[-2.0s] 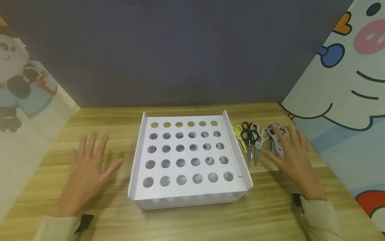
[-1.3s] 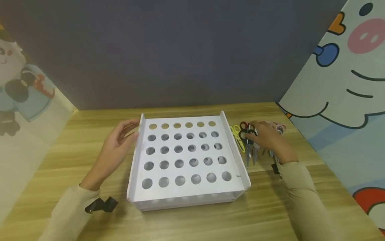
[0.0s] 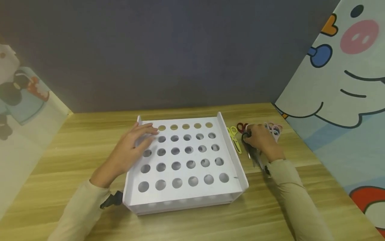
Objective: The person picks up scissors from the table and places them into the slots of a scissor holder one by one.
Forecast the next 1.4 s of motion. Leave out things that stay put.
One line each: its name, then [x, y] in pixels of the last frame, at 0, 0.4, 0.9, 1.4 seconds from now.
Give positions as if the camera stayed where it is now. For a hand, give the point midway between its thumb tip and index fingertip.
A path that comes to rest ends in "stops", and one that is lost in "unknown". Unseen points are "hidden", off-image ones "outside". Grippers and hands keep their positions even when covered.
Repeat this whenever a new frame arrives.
black-handled scissors: [249, 145] [255, 143] [260, 137] [256, 130]
right hand: [250, 136] [254, 131] [258, 124] [262, 118]

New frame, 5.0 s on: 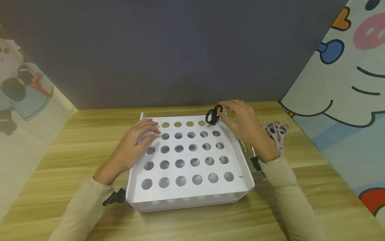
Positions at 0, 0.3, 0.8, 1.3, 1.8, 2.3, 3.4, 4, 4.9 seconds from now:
small yellow scissors: [242, 145] [242, 145] [242, 145] [242, 145] hidden hidden [244, 134] [247, 126] [244, 119]
right hand: [221, 109] [232, 106] [237, 110] [234, 124] [229, 131] [233, 132] [238, 124] [245, 115] [245, 107]

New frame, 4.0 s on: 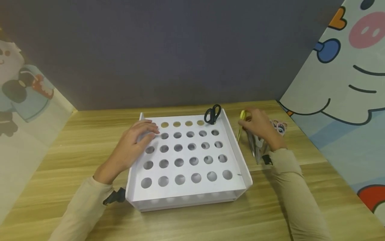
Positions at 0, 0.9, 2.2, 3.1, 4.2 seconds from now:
small yellow scissors: [241, 123] [240, 112] [237, 99] [201, 95] [187, 120]
right hand: [244, 115] [243, 106] [240, 94] [202, 94] [185, 122]

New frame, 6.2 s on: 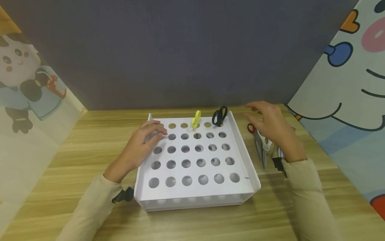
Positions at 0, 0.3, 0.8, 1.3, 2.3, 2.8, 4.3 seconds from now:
white-handled scissors: [265, 144] [265, 144] [265, 144] [265, 145] [265, 144] [266, 143] [267, 118]
right hand: [248, 110] [254, 115] [262, 125] [264, 131] [261, 134] [261, 130] [267, 105]

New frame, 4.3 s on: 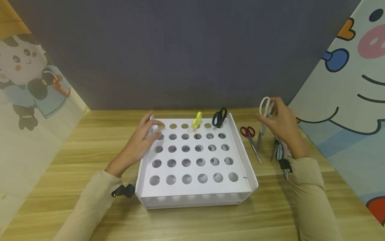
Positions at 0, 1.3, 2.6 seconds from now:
white-handled scissors: [264, 119] [264, 104] [214, 93]
right hand: [266, 107] [268, 98] [216, 89]

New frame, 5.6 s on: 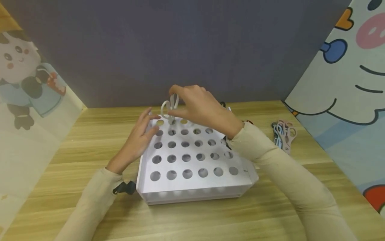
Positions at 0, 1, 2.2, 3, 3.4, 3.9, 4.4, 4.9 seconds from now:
red-handled scissors: [249, 123] [249, 123] [247, 129] [249, 131] [249, 132] [251, 131] [256, 126] [257, 121]
right hand: [170, 104] [223, 109] [244, 124] [246, 128] [245, 126] [248, 122] [253, 117] [255, 112]

